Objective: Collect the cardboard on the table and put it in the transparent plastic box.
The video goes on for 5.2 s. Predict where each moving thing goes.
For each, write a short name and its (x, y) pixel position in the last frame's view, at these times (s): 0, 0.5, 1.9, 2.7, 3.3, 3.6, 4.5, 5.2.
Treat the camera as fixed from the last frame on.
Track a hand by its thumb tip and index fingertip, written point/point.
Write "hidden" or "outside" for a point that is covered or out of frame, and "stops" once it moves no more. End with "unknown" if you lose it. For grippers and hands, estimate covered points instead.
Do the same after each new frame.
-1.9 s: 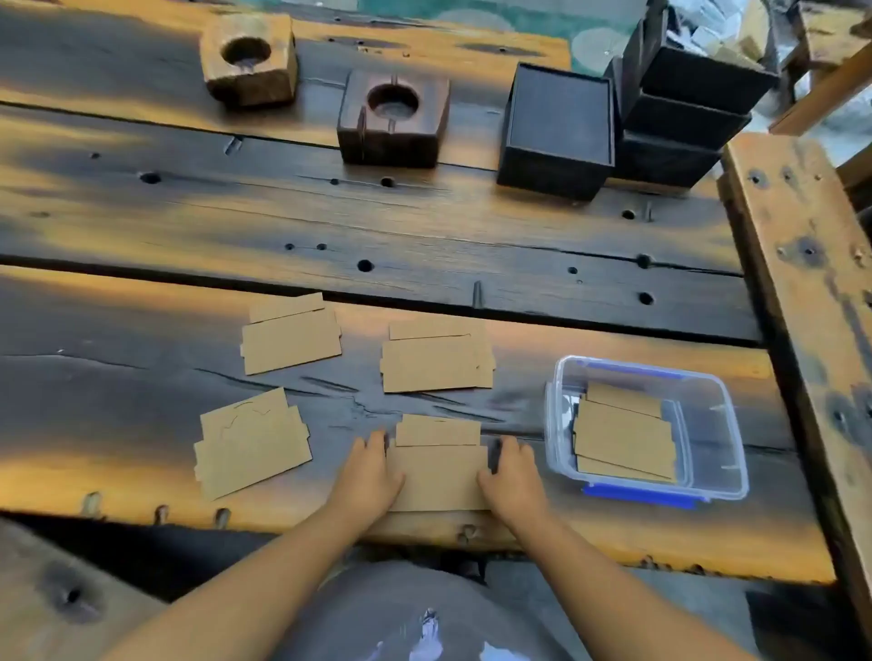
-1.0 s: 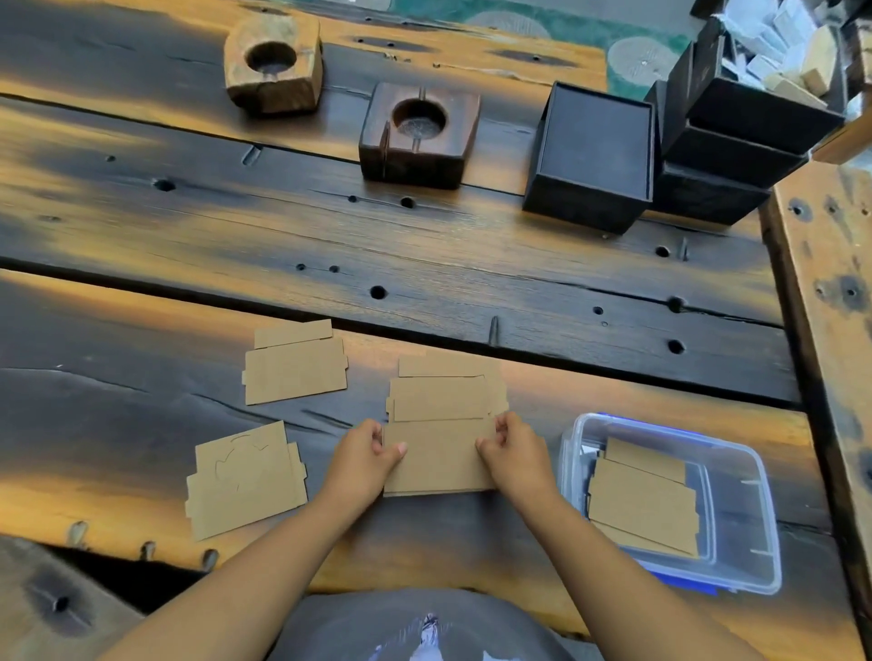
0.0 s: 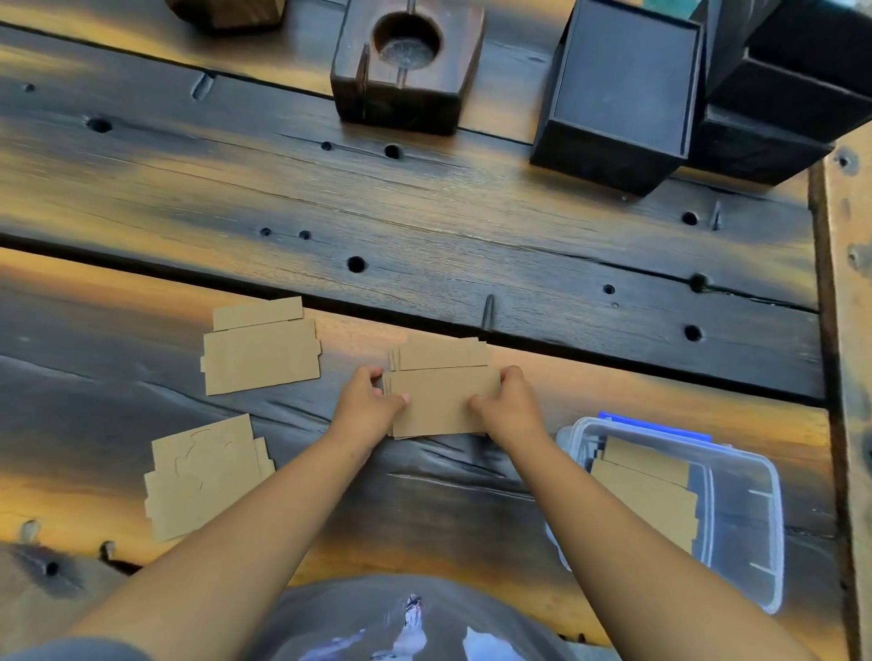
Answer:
brown cardboard sheets: (439, 391) (365, 451) (183, 495) (235, 345) (235, 353) (248, 375) (745, 580) (737, 566)
left hand: (406, 396)/(382, 373) (341, 455)/(318, 443) (194, 490)/(174, 483) (235, 347)/(215, 333) (237, 357)/(212, 348) (247, 372)/(228, 357) (622, 490)/(592, 451) (616, 507)/(609, 483)
right hand: (473, 397)/(492, 381) (415, 433)/(429, 415) (260, 448)/(278, 430) (299, 333)/(319, 320) (292, 347)/(322, 330) (322, 365)/(342, 349) (727, 513)/(736, 493) (726, 527)/(725, 512)

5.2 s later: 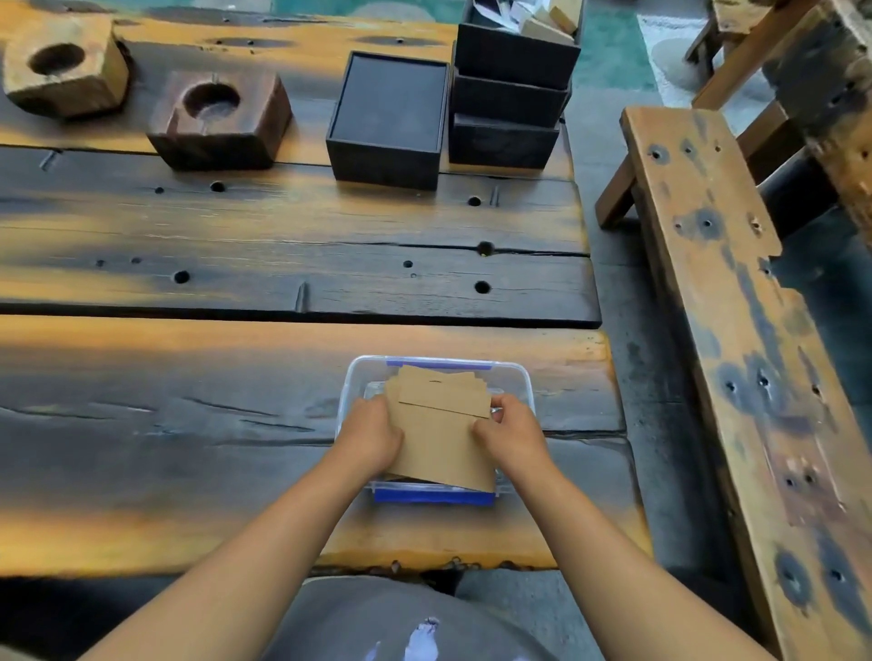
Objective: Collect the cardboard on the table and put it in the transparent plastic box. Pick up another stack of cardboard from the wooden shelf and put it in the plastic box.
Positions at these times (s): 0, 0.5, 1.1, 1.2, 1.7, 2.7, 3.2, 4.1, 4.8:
left hand: (387, 424)/(394, 411) (395, 439)/(387, 427) (404, 422)/(407, 407) (434, 418)/(438, 398) outside/(670, 640) unknown
right hand: (479, 422)/(473, 408) (469, 435)/(480, 419) (488, 432)/(496, 407) (509, 434)/(514, 412) outside unknown

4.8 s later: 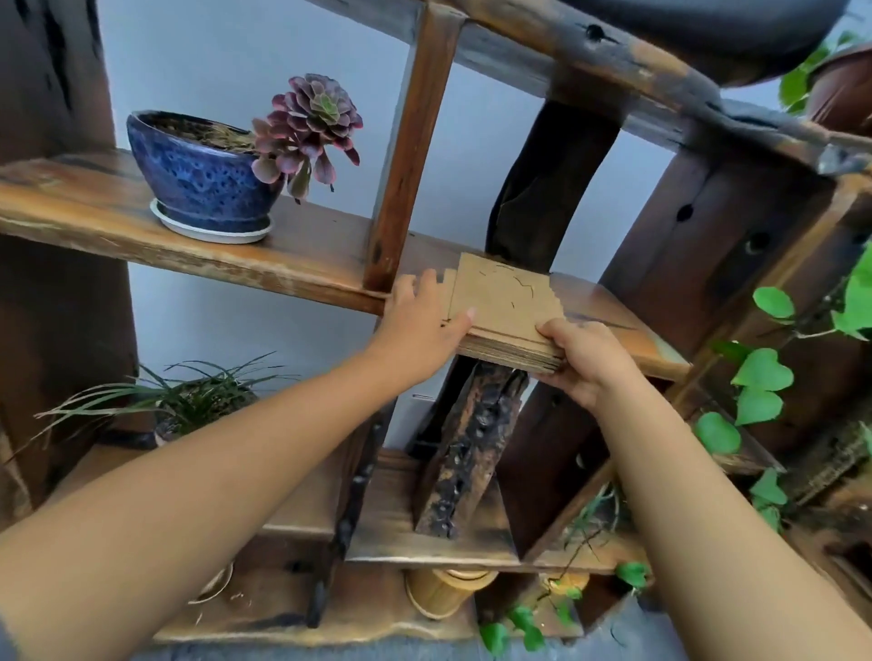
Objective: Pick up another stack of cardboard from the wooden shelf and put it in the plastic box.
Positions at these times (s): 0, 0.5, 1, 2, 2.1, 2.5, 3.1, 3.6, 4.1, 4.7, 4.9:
thick stack of cardboard: (501, 311) outside hidden hidden hidden hidden hidden hidden hidden hidden hidden
left hand: (471, 310)/(432, 270) outside outside unknown
right hand: (535, 329)/(535, 332) outside unknown

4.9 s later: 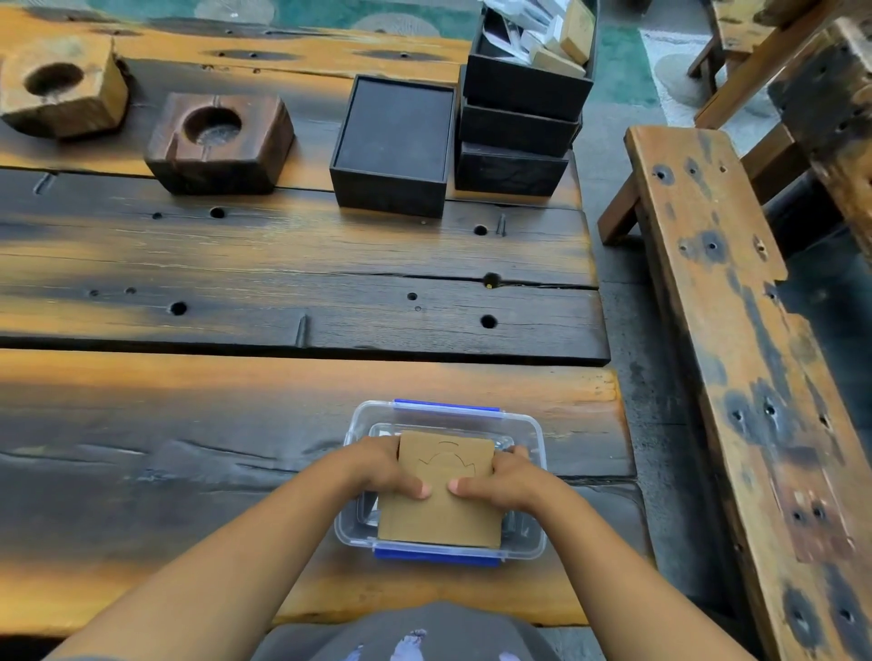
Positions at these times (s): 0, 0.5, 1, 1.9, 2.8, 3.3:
thick stack of cardboard: (441, 488) (445, 488) (445, 477) (445, 467) (449, 468) (449, 475)
left hand: (432, 492)/(416, 457) (442, 484)/(417, 465) (444, 487)/(417, 458) (422, 481)/(406, 460) (430, 486)/(385, 445) (425, 494)/(396, 471)
right hand: (449, 480)/(469, 458) (446, 476)/(474, 460) (446, 469)/(477, 450) (459, 478)/(484, 438) (466, 476)/(510, 429) (463, 484)/(484, 460)

